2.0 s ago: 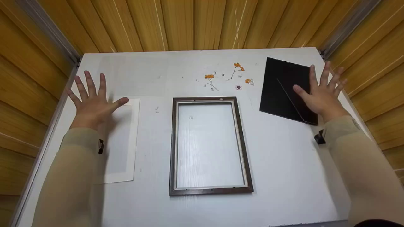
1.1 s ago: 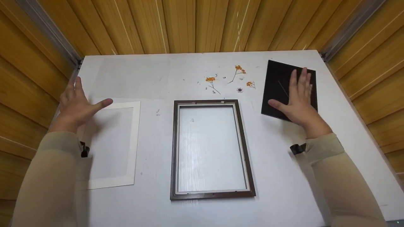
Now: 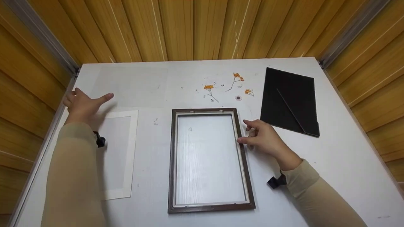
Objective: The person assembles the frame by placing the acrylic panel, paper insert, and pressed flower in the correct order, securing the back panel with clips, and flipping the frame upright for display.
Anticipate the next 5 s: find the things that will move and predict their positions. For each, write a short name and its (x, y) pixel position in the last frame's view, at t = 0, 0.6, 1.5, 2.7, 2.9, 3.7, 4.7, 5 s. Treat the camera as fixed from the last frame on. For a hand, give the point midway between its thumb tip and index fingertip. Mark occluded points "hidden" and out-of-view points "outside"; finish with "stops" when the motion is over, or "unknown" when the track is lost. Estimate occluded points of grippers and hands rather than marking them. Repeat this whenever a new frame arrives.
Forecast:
brown picture frame: (208, 158) (208, 158) (208, 158) (208, 157) (208, 156) (209, 151) stops
clear acrylic panel: (129, 86) (130, 86) (133, 85) (135, 82) (135, 82) (145, 85) (199, 138) (205, 140)
left hand: (96, 94) (104, 105) (100, 91) (117, 92) (117, 94) (120, 91) (167, 109) (175, 118)

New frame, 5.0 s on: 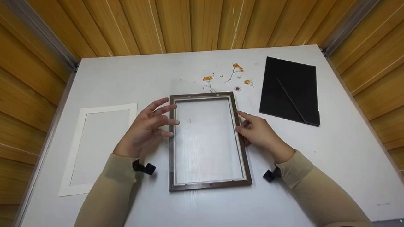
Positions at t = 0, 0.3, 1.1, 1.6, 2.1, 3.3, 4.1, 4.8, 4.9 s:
clear acrylic panel: (203, 131) (205, 134) (207, 137) stops
white paper mat: (100, 148) (100, 148) (100, 148) (100, 148) (100, 148) (100, 148) (106, 146) (110, 114) (110, 112)
left hand: (173, 110) (176, 117) (179, 123) (177, 126) (178, 128) (145, 119) (80, 141) (81, 117) (79, 113)

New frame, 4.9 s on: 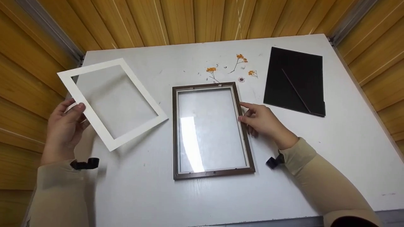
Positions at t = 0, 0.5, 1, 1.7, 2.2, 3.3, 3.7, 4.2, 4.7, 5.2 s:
white paper mat: (115, 102) (139, 98) (179, 109) (205, 125) (209, 127) stops
large orange flower sprig: (240, 61) (240, 61) (240, 61) (240, 61) (240, 61) (240, 61) (240, 61) (232, 57) (232, 55) (220, 63)
left hand: (86, 104) (110, 97) (150, 99) (179, 113) (181, 119) stops
right hand: (241, 112) (242, 113) (242, 113) (242, 112) (241, 113) (239, 83) (237, 74) (238, 75) (235, 77) (227, 82)

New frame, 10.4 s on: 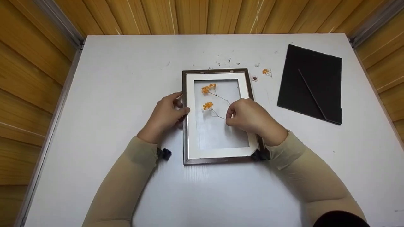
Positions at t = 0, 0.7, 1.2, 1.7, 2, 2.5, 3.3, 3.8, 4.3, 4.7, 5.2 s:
small orange flower sprig: (266, 72) (266, 72) (266, 72) (266, 72) (266, 72) (264, 72) (264, 74) (263, 75) (260, 71) (244, 75) (231, 85)
right hand: (234, 124) (241, 102) (276, 69) (276, 77) (274, 77) (276, 78) (272, 76) (271, 79) (266, 76) (252, 79) (241, 87)

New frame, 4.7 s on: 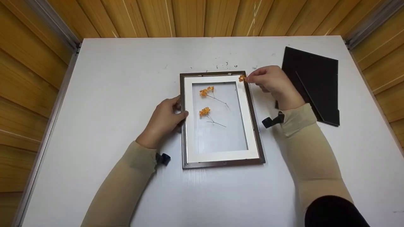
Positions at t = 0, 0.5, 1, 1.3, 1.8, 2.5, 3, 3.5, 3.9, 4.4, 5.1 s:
small orange flower sprig: (242, 78) (229, 88) stops
small pink pressed daisy: (253, 81) (253, 81) (253, 81) (253, 81) (253, 81) (252, 82) (245, 81) (233, 103) (232, 119) stops
right hand: (250, 82) (239, 90) (242, 87) (251, 78) (258, 77) (255, 85) (251, 85) (238, 106) (237, 121) (236, 122) (287, 82)

